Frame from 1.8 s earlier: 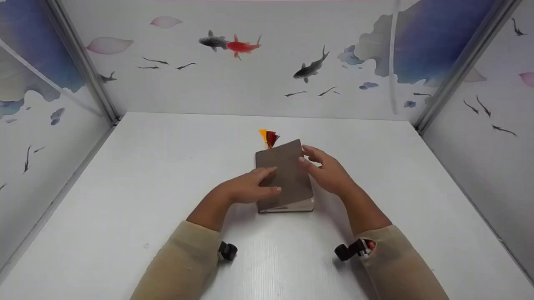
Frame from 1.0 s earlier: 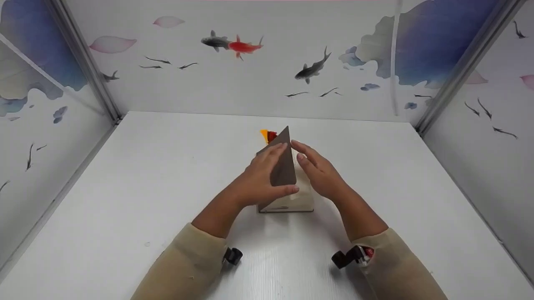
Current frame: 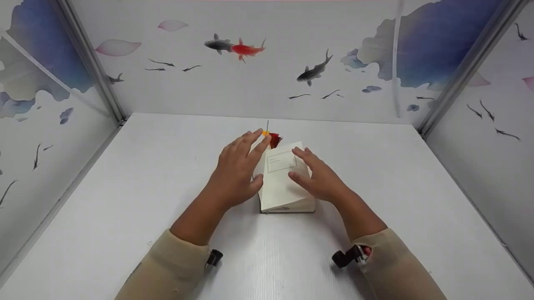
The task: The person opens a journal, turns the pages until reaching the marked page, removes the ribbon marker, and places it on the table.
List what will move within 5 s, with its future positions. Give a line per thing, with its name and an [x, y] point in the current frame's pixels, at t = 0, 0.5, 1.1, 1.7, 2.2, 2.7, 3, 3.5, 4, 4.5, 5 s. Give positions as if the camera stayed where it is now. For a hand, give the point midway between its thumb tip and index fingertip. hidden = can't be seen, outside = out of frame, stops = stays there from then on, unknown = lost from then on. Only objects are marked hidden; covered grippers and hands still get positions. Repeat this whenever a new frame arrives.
brown hardcover journal: [284, 178] [274, 178] [265, 178] [264, 180] stops
left hand: [269, 157] [256, 158] [248, 174] unknown
right hand: [294, 162] [291, 175] [290, 181] unknown

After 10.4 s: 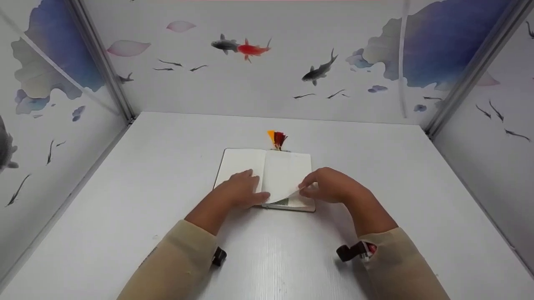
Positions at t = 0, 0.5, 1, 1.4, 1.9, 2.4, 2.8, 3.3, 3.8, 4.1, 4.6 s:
yellow bookmark with brown tassel: [283, 202] [283, 202] [283, 202] [283, 202] [283, 202] [283, 202] [283, 202] [283, 202] [283, 202] [283, 202] [246, 192]
left hand: [267, 187] [272, 192] [272, 193] [273, 188] [274, 166] [272, 165] [264, 173] [260, 183] stops
right hand: [304, 194] [305, 191] [302, 185] [299, 180] [298, 163] [297, 181] [297, 186] unknown

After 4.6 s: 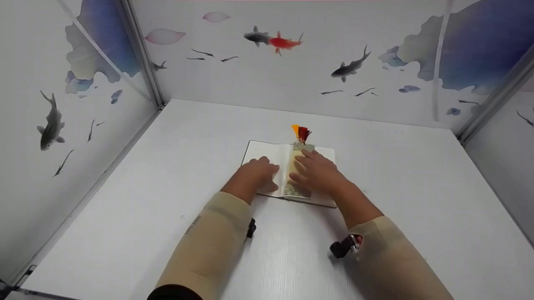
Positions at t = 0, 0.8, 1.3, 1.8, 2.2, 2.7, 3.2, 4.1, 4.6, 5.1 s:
yellow bookmark with brown tassel: [300, 170] [305, 170] [321, 172] [328, 174] [328, 174] [327, 175] [331, 173] [362, 159] [359, 174] [360, 175]
right hand: [297, 167] [292, 173] [305, 174] [312, 174] [326, 164] [335, 168] [343, 163] [374, 151] [372, 163] [372, 165]

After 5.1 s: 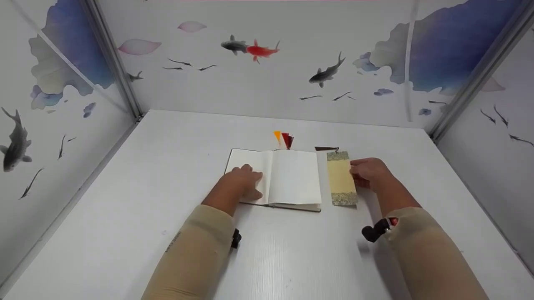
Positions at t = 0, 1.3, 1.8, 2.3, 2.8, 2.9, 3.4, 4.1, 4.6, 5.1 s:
left hand: [266, 184] [265, 184] [265, 184] [265, 185] [265, 185] [265, 185] [265, 184] [265, 185] [273, 182] [277, 184]
right hand: [353, 167] [336, 165] [311, 173] [295, 188] [296, 193] [296, 193] [301, 198] [309, 196] [303, 183] [294, 169]

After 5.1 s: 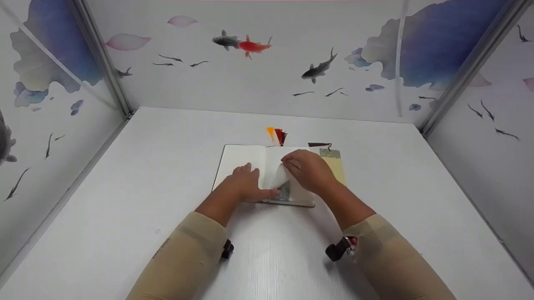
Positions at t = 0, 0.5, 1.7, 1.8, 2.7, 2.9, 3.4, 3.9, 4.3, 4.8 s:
left hand: [271, 181] [270, 180] [270, 162] [271, 163] [264, 170] [263, 173] [263, 178] [262, 179] unknown
right hand: [287, 165] [283, 162] [298, 178] [298, 179] [297, 185] unknown

